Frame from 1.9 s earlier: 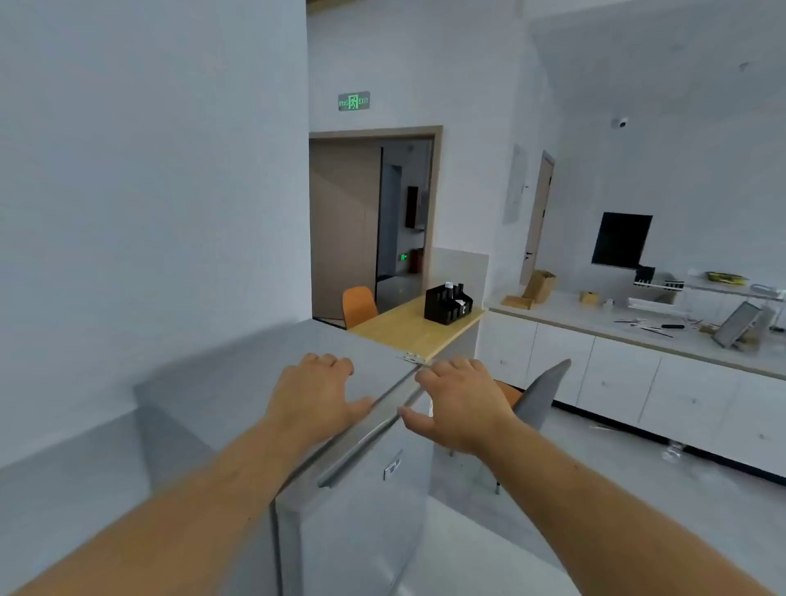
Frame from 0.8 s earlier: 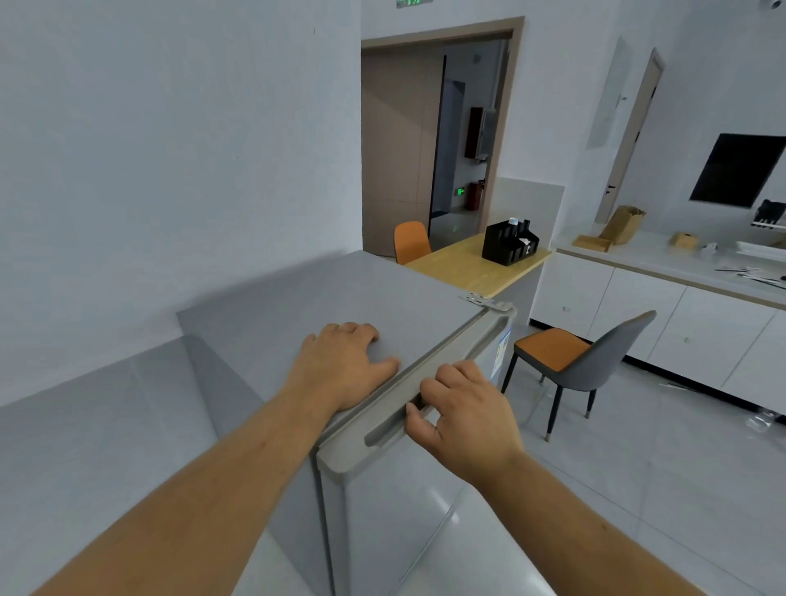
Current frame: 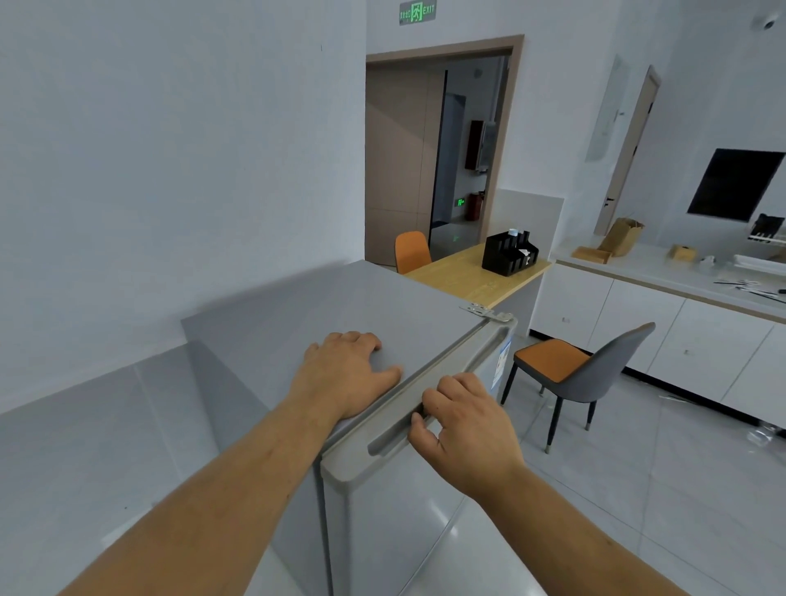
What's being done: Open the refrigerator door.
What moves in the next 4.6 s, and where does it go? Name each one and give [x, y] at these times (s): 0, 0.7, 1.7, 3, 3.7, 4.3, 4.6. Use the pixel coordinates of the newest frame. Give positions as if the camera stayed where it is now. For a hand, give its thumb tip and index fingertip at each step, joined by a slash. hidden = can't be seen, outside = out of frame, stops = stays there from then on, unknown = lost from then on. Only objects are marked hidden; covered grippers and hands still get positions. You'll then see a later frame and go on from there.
gray refrigerator door: [418, 482] [418, 489] [449, 498] [567, 504] [590, 487] [593, 482] [589, 479]
left hand: [401, 364]/[377, 344] [395, 365]/[376, 343] [395, 367]/[377, 343] [416, 368]/[397, 355] [419, 367]/[404, 351] [418, 369]/[403, 354] [434, 408]/[430, 381]
right hand: [415, 412]/[427, 423] [425, 420]/[436, 432] [413, 434]/[448, 368] [640, 453]/[655, 427] [660, 432]/[689, 411] [665, 425]/[689, 401] [665, 438]/[671, 388]

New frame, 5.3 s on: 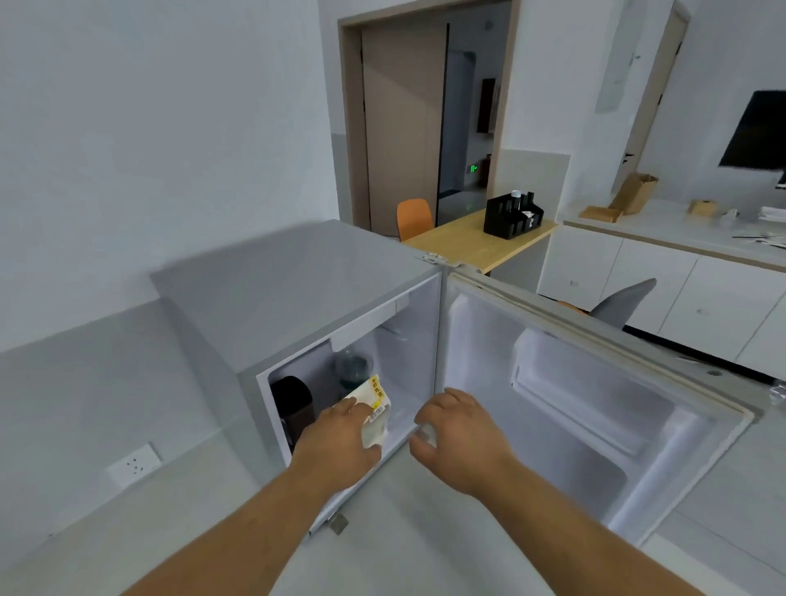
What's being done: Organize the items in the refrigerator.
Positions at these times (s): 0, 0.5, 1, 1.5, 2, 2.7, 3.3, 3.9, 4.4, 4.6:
white milk carton: [370, 412] [357, 409] [361, 413] [386, 398] [375, 369] [365, 360] [356, 359] stops
clear plastic cup: [352, 366] [352, 366] [352, 366] [352, 366] [352, 366] [352, 366] [352, 369] [357, 382] [366, 427] [366, 427]
left hand: [380, 446]/[370, 409] [362, 423]/[336, 398] [359, 426]/[344, 410] [402, 418]/[381, 408] [406, 392]/[379, 385] [391, 394]/[381, 388] [340, 370]/[334, 363] [348, 384]/[346, 379] [358, 433]/[350, 429] [360, 433]/[350, 430]
right hand: [411, 433]/[416, 418] [352, 389]/[361, 410] [358, 405]/[361, 417] [390, 388]/[399, 398] [395, 363]/[394, 366] [393, 358]/[389, 353] [374, 365]/[372, 358] [385, 381]/[378, 374] [391, 427]/[384, 421] [391, 427]/[383, 420]

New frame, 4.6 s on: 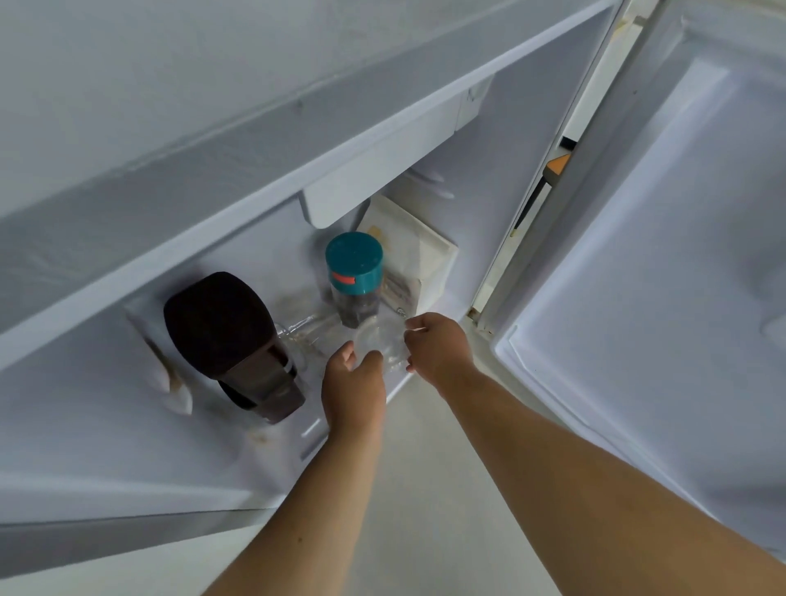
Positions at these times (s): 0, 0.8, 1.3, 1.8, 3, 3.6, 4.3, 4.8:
clear plastic cup: [382, 343] [355, 341] [366, 343] stops
clear ribbed glass: [302, 329] [302, 329] [302, 329] [386, 348] [375, 320] hidden hidden hidden
dark brown lidded container: [231, 337] [231, 337] [231, 337] [231, 337] [231, 337] [231, 337] [216, 335] [288, 312]
left hand: [371, 351]/[351, 340] [364, 359]/[317, 335] [362, 357]/[321, 331] [383, 378]/[373, 355] [344, 344]/[342, 326] [334, 360]/[331, 346] [310, 383]/[282, 363] [347, 375]/[331, 350]
right hand: [420, 338]/[406, 324] [371, 341]/[362, 324] [400, 365]/[382, 345] [386, 323]/[410, 311] [361, 344]/[388, 284] [318, 308]/[330, 265] [185, 351]/[220, 282] [272, 338]/[292, 279]

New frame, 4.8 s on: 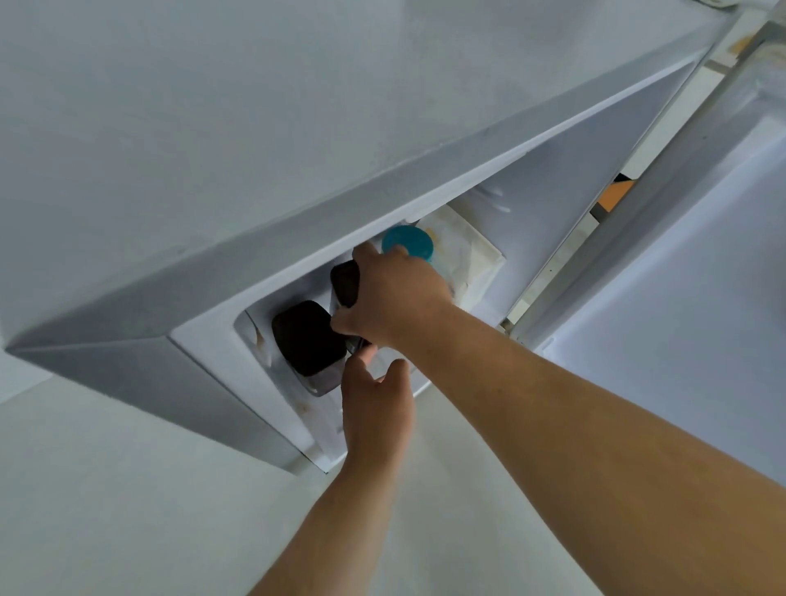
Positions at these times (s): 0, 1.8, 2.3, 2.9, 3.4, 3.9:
clear plastic cup: [431, 328] [431, 328] [431, 328] [434, 324] [436, 321] [515, 354]
clear ribbed glass: hidden [432, 302] [432, 302] hidden hidden [451, 329]
dark brown lidded container: [352, 295] [377, 308] stops
dark brown lidded container: [311, 345] [295, 351] [310, 337] [331, 334] stops
right hand: [337, 315]/[359, 266] [295, 387]/[271, 340] [310, 365]/[282, 337] [408, 312]/[407, 284] [431, 325]/[434, 276] [489, 364]/[499, 316]

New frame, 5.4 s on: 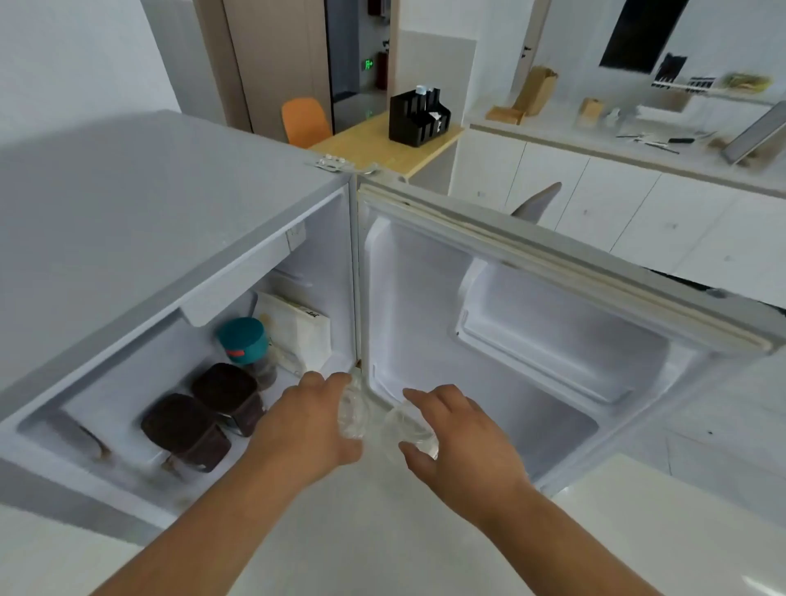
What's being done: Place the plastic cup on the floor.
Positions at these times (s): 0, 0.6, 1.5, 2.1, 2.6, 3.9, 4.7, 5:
clear plastic cup: [408, 433] [543, 399] hidden hidden outside outside outside outside
clear ribbed glass: [351, 409] [419, 372] hidden outside outside outside outside outside
left hand: [364, 445]/[348, 379] [446, 421]/[414, 279] outside outside outside outside/[108, 595] outside/[120, 592] outside/[96, 591]
right hand: [402, 441]/[407, 386] [509, 427]/[532, 328] unknown

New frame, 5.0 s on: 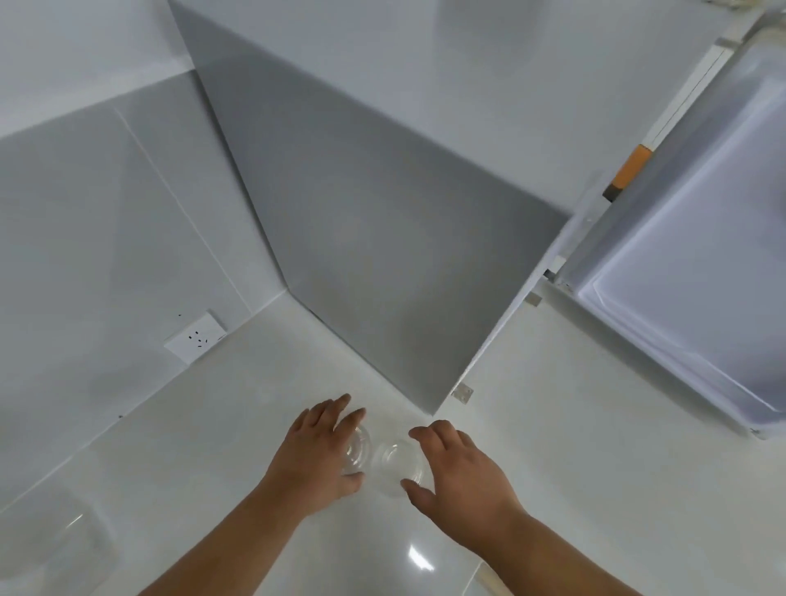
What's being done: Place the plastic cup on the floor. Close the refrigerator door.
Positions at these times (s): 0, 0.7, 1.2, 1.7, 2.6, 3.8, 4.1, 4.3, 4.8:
gray refrigerator door: [700, 258] [700, 258] [700, 258] [700, 258] [716, 293] [659, 304] [656, 304] [642, 300] [559, 288]
left hand: [364, 475]/[361, 408] [647, 454]/[596, 392] outside outside [712, 68]/[685, 26] [710, 63]/[675, 26] [716, 66]/[675, 27] [717, 66]/[674, 30] [727, 57]/[672, 29]
right hand: [405, 477]/[411, 428] [655, 446]/[627, 396] outside unknown

